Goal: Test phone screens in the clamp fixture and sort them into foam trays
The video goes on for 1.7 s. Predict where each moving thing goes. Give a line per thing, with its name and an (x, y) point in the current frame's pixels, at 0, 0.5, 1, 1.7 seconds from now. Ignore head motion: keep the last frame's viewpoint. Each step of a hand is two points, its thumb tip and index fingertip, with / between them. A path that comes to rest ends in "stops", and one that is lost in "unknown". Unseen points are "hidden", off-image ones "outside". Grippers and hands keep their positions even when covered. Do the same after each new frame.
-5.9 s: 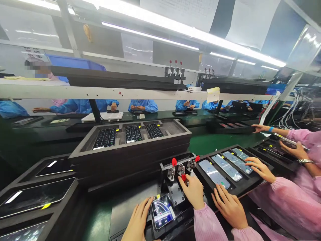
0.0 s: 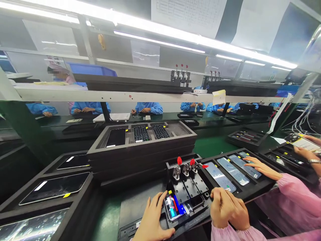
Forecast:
phone screen with yellow tab: (177, 206) (136, 225) (133, 227) (128, 230)
left hand: (167, 232)/(166, 193) (107, 231)/(104, 213) (94, 232)/(97, 217) (95, 236)/(99, 219)

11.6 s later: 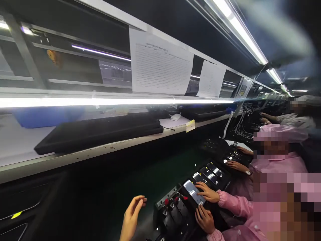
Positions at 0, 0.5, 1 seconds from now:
left hand: (146, 200)/(148, 199) (175, 180)/(174, 181) (180, 183)/(180, 185)

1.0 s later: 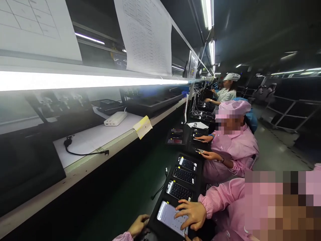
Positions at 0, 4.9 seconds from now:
black foam tray holding four phones: (180, 193) outside
left hand: (153, 215)/(153, 217) outside
right hand: (194, 227)/(184, 229) (119, 238)/(120, 230)

